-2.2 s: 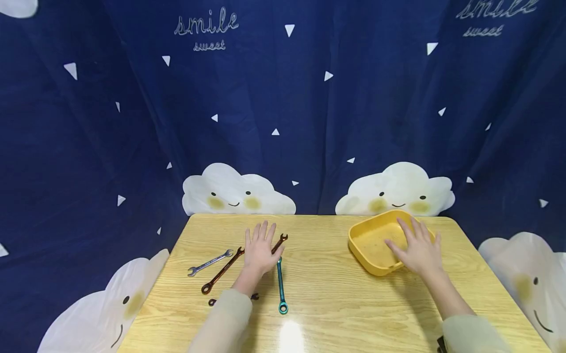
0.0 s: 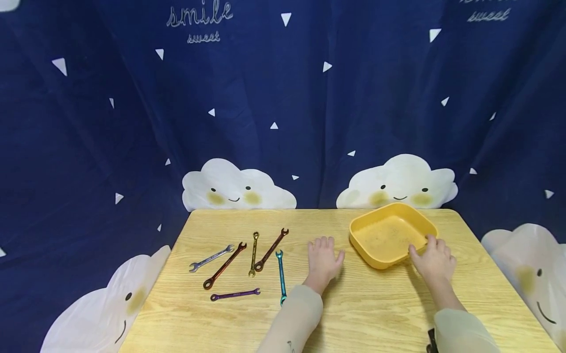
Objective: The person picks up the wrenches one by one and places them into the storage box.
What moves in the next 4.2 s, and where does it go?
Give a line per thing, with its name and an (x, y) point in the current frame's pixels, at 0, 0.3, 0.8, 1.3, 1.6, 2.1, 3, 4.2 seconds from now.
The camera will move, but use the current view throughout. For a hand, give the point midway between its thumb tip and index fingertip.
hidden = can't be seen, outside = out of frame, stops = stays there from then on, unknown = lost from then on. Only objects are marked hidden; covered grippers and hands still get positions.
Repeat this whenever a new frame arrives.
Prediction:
yellow plastic storage box: (393, 234) (393, 234) (393, 234) (393, 234) (393, 234) (393, 234) (389, 236) (381, 239)
left hand: (340, 244) (346, 246) (356, 250) (359, 247) (363, 246) (367, 245) (361, 248) (350, 249)
right hand: (421, 241) (421, 242) (420, 245) (420, 246) (421, 246) (421, 247) (418, 249) (408, 254)

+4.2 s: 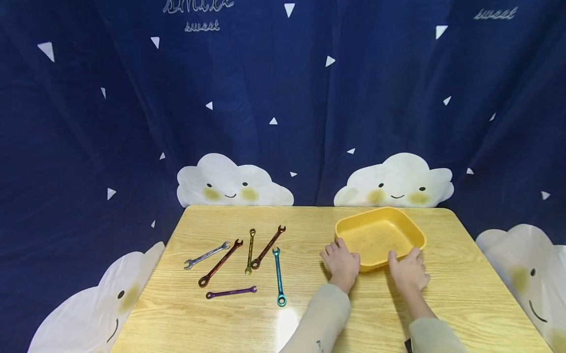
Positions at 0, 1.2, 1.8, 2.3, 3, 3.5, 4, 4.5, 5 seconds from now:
yellow plastic storage box: (379, 238) (374, 243) (373, 242) (373, 242) (372, 242) (370, 244) (368, 248) (365, 250) (363, 254)
left hand: (348, 248) (339, 251) (339, 251) (339, 251) (339, 251) (336, 251) (332, 252) (329, 252) (326, 253)
right hand: (406, 253) (396, 261) (415, 249) (416, 237) (417, 240) (417, 244) (415, 247) (412, 251) (411, 257)

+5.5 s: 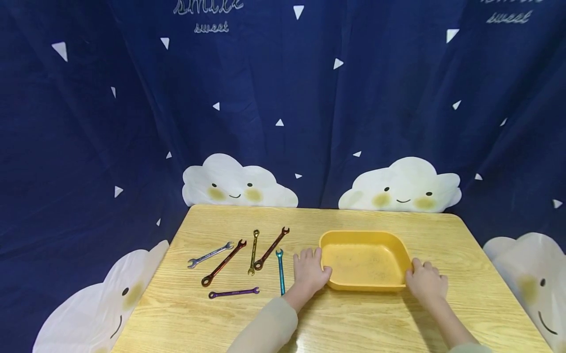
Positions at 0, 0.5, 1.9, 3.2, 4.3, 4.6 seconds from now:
yellow plastic storage box: (364, 260) (362, 262) (353, 269) (351, 273) stops
left hand: (325, 258) (323, 259) (311, 268) stops
right hand: (414, 266) (412, 269) (403, 275) (401, 278) (395, 269) (396, 270)

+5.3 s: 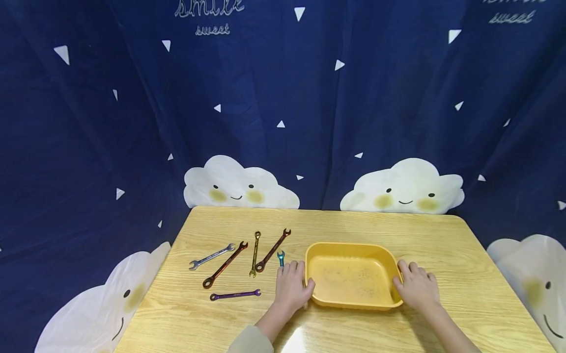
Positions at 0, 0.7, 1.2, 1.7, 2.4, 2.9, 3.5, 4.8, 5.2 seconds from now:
left hand: (310, 271) (296, 262) (289, 262) (288, 263) (287, 265) (286, 264) stops

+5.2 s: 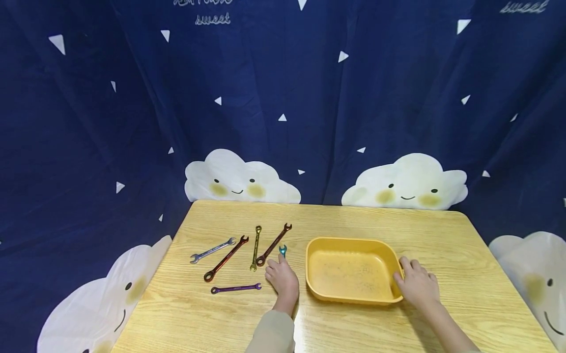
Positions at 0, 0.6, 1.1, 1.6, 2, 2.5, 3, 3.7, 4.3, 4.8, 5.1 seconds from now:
teal combination wrench: (283, 274) (282, 272) (281, 269) (280, 267) (280, 265) (282, 260) (286, 255) (297, 250) (311, 251) (326, 254) (334, 257)
left hand: (283, 258) (283, 258) (284, 255) (283, 252) (284, 250) (287, 244) (295, 238) (307, 235) (322, 238) (339, 244) (347, 250)

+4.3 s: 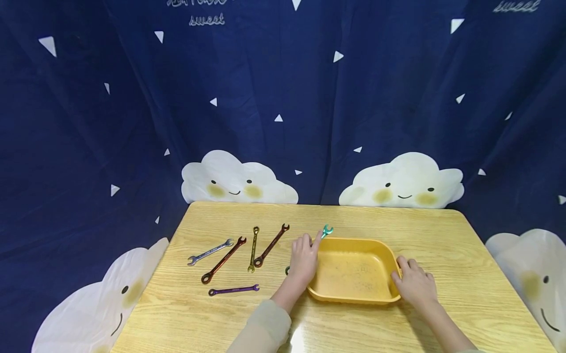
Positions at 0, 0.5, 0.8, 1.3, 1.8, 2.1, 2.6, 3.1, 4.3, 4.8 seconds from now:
teal combination wrench: (309, 251) (323, 254) (331, 257) (339, 263) (343, 271) (344, 274) (343, 275) (340, 275) stops
left hand: (320, 239) (336, 244) (344, 250) (354, 257) (360, 266) (362, 272) (362, 275) (358, 274) stops

